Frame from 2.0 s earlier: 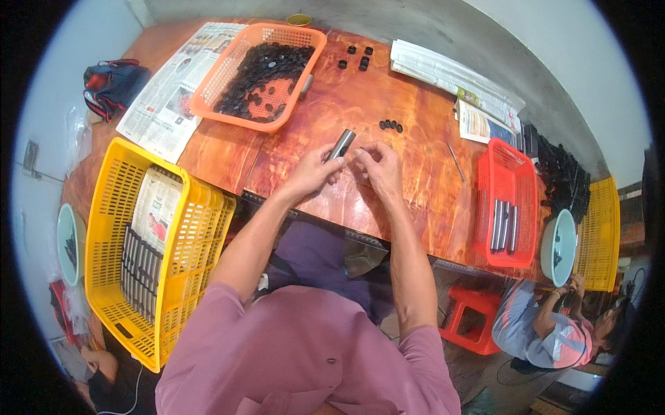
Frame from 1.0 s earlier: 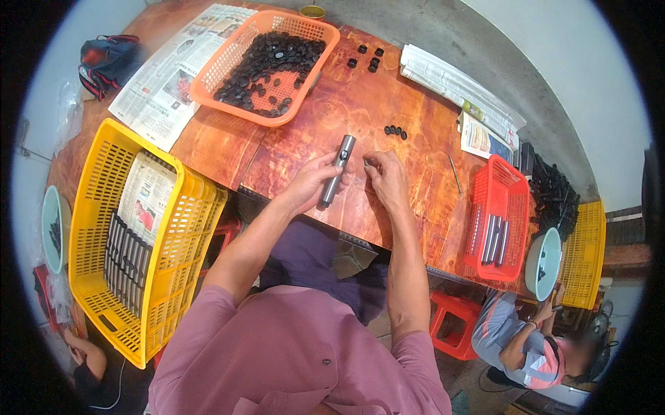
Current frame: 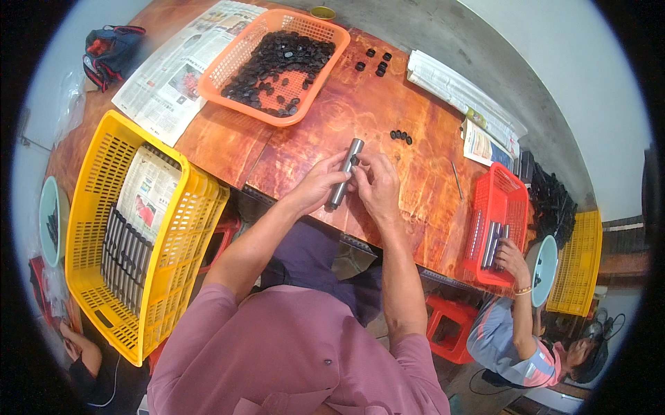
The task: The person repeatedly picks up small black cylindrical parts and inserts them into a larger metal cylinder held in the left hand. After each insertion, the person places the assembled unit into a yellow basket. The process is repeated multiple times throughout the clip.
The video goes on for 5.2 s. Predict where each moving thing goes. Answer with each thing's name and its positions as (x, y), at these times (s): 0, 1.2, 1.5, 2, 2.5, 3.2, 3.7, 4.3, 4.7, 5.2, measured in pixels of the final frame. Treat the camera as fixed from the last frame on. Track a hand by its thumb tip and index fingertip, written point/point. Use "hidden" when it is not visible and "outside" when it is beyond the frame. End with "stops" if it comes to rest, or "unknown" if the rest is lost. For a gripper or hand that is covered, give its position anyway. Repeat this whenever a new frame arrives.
metal cylinder: (345, 174) (340, 178) (337, 180) (332, 178) (347, 170) (345, 176) (345, 174) (338, 176) (340, 181) (348, 166)
left hand: (350, 174)/(358, 152) (350, 155)/(356, 169) (346, 158)/(355, 169) (343, 169)/(349, 162) (344, 178)/(356, 159) (345, 186)/(353, 169) (344, 184)/(350, 166) (342, 185)/(345, 170) (340, 189)/(344, 173) (349, 177)/(349, 159)
right hand: (357, 169)/(359, 158) (369, 171)/(371, 164) (371, 169)/(370, 164) (375, 166)/(371, 161) (367, 164)/(363, 161) (367, 178)/(365, 171) (367, 179)/(366, 171) (362, 145)/(366, 144) (360, 148)/(366, 147) (383, 143)/(380, 150)

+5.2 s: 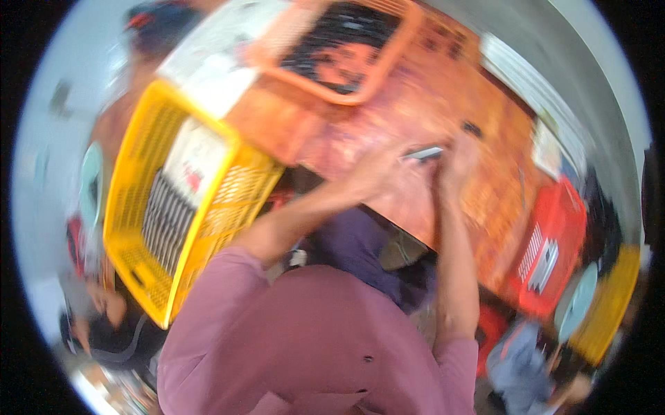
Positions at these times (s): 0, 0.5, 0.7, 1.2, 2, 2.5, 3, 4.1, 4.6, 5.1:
metal cylinder: (414, 156) (260, 247) (124, 227) (161, 203) (194, 240) (184, 245) hidden (186, 246) stops
left hand: (414, 168)/(416, 148) (326, 228)/(321, 209) (206, 199)/(197, 174) (202, 198)/(192, 189) (216, 245)/(218, 237) (212, 236)/(215, 228) (224, 238)/(240, 229) (196, 237)/(202, 234) (189, 236)/(191, 226) (183, 234)/(179, 217)
right hand: (454, 136)/(449, 143) (461, 130)/(459, 134) (468, 130)/(462, 133) (476, 131)/(479, 133) (475, 135)/(483, 136) (469, 133)/(480, 136) (465, 133)/(478, 135) (464, 134)/(473, 138) (460, 135)/(470, 139) (458, 134)/(468, 140)

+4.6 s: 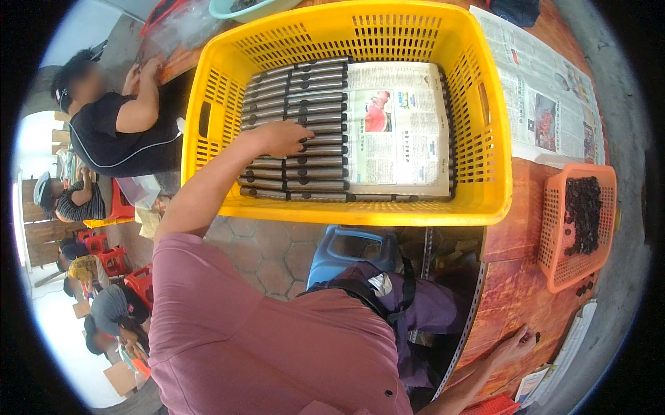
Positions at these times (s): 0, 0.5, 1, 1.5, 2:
left hand: (300, 143)/(310, 134) (296, 133)/(308, 113) (294, 105)/(307, 86) (296, 87)/(303, 68) (355, 67)/(349, 64)

